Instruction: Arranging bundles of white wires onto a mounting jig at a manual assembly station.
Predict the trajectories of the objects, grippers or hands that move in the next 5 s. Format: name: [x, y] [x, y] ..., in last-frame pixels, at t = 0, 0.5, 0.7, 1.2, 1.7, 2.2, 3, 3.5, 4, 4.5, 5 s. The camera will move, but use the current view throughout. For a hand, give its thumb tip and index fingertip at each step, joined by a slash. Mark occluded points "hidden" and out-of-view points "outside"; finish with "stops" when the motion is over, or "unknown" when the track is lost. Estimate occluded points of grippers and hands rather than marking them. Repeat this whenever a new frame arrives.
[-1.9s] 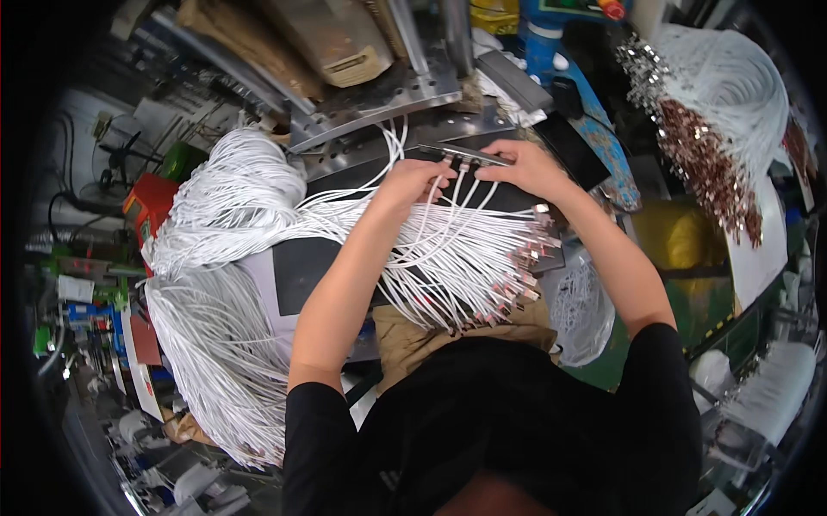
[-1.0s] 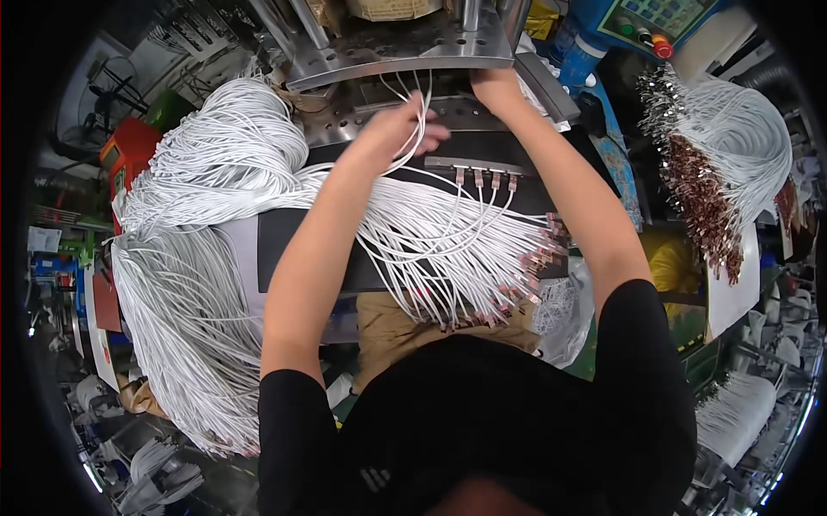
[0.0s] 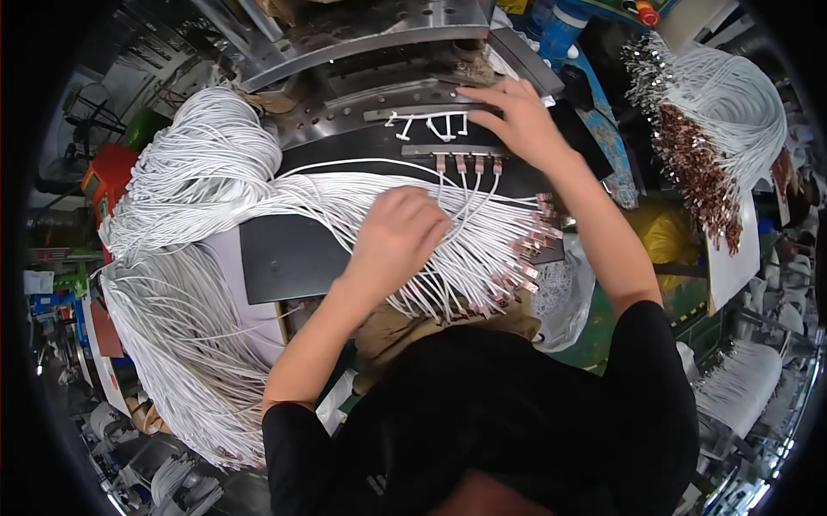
metal jig bar: [452, 151] [397, 65] hidden hidden hidden hidden hidden hidden hidden hidden hidden
metal jig bar: [416, 112] [444, 114] stops
white plastic sprue: [429, 125] [445, 127] [445, 127] [445, 127] [445, 127] [445, 127] [445, 127] [445, 127] [445, 127] [461, 124] hidden
set of four white cables: [463, 204] [407, 138] [379, 77] [397, 112] [400, 115] [401, 115] [394, 112] stops
left hand: [442, 219]/[438, 212] [440, 177]/[425, 182] [411, 105]/[392, 119] [370, 82]/[361, 56] [376, 74]/[366, 47] [384, 63]/[372, 36] [324, 305]/[334, 303] [331, 306]/[333, 299] [334, 305]/[361, 311] [435, 202]/[429, 165] [335, 135]/[322, 136]
right hand: [483, 117]/[478, 98] [437, 59]/[434, 46] [414, 17]/[417, 9] [390, 70]/[394, 41] [385, 76]/[396, 43] [409, 65]/[419, 60] [517, 318]/[523, 294] [523, 302]/[536, 271] [561, 261]/[557, 267] [492, 160]/[477, 147] [557, 315]/[560, 318]

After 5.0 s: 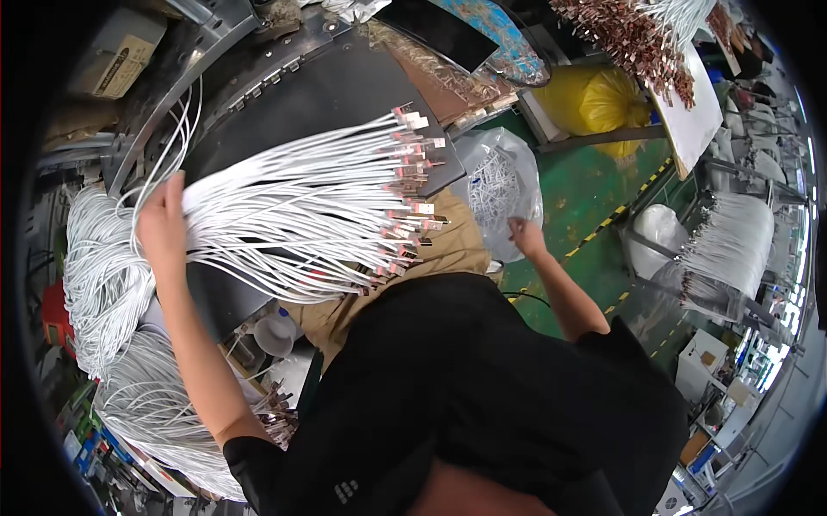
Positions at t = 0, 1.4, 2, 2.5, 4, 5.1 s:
set of four white cables: hidden [280, 172] [232, 162] [253, 155] [272, 151] [283, 153]
left hand: [174, 177]/[170, 181] [286, 209]/[282, 218] [226, 113]/[250, 107] [260, 112]/[274, 111] [267, 109]/[281, 111] [280, 117]/[278, 134]
right hand: [506, 217]/[510, 218] [328, 94]/[312, 90] [302, 124]/[304, 113] [294, 106]/[279, 84] [291, 89]/[289, 78] [290, 108]/[294, 88]

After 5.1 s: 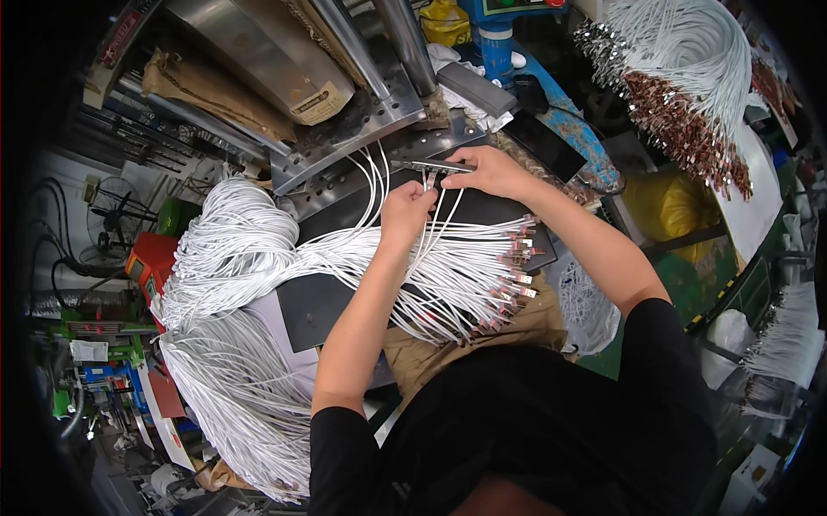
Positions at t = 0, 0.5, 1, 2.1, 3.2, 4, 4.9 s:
metal jig bar: hidden hidden hidden [376, 167] [422, 146] stops
metal jig bar: [437, 165] [439, 167] [440, 179] [427, 183] hidden hidden hidden
white plastic sprue: hidden hidden hidden [402, 169] [379, 192] stops
set of four white cables: [435, 217] [434, 223] [441, 229] [441, 229] [376, 150] [379, 165] [376, 166]
left hand: [433, 191]/[429, 203] [421, 185]/[430, 203] [407, 188]/[399, 195] [315, 230]/[320, 240] [383, 142]/[377, 153] [347, 140]/[332, 120] [359, 341]/[372, 342]
right hand: [445, 186]/[447, 172] [450, 185]/[450, 172] [452, 180]/[465, 176] [414, 146]/[411, 128] [383, 74]/[383, 70] [361, 131]/[365, 107] [547, 310]/[547, 294]

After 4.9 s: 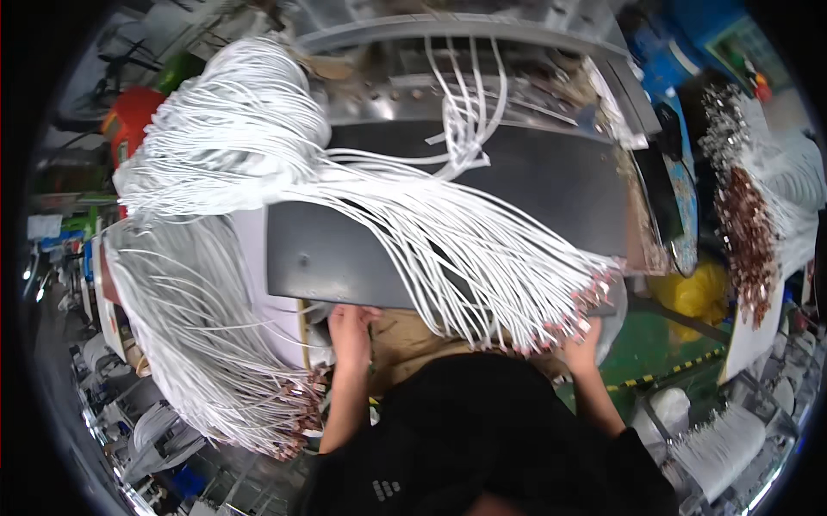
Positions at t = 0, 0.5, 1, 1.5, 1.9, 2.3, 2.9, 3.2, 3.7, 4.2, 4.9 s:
metal jig bar: [540, 112] [540, 112] [540, 112] [540, 112] [540, 112] [540, 112] [540, 112] [540, 112] [540, 112] [540, 112] [514, 98]
white plastic sprue: [460, 135] [460, 135] [460, 135] [471, 133] [654, 288] hidden hidden hidden hidden hidden hidden
small bunch of white cables: hidden hidden hidden hidden hidden hidden [499, 187] [472, 166] [513, 184] [527, 238] [486, 165]
left hand: [351, 293]/[366, 298] [377, 290]/[393, 294] [350, 302]/[382, 313] [519, 259]/[523, 225] [488, 188]/[488, 155] [392, 166]/[390, 144] [517, 203]/[496, 185] [424, 172]/[417, 169] [501, 176]/[482, 176] [524, 252]/[526, 266] [512, 129]/[518, 135]
right hand: [557, 334]/[563, 317] [588, 314]/[587, 301] [627, 304]/[617, 314] [502, 180]/[508, 163] [649, 341]/[648, 338] [573, 355]/[573, 358] [502, 234]/[510, 183] [516, 157]/[519, 131] [534, 212]/[531, 202] [594, 147]/[585, 125] [537, 125]/[535, 101]

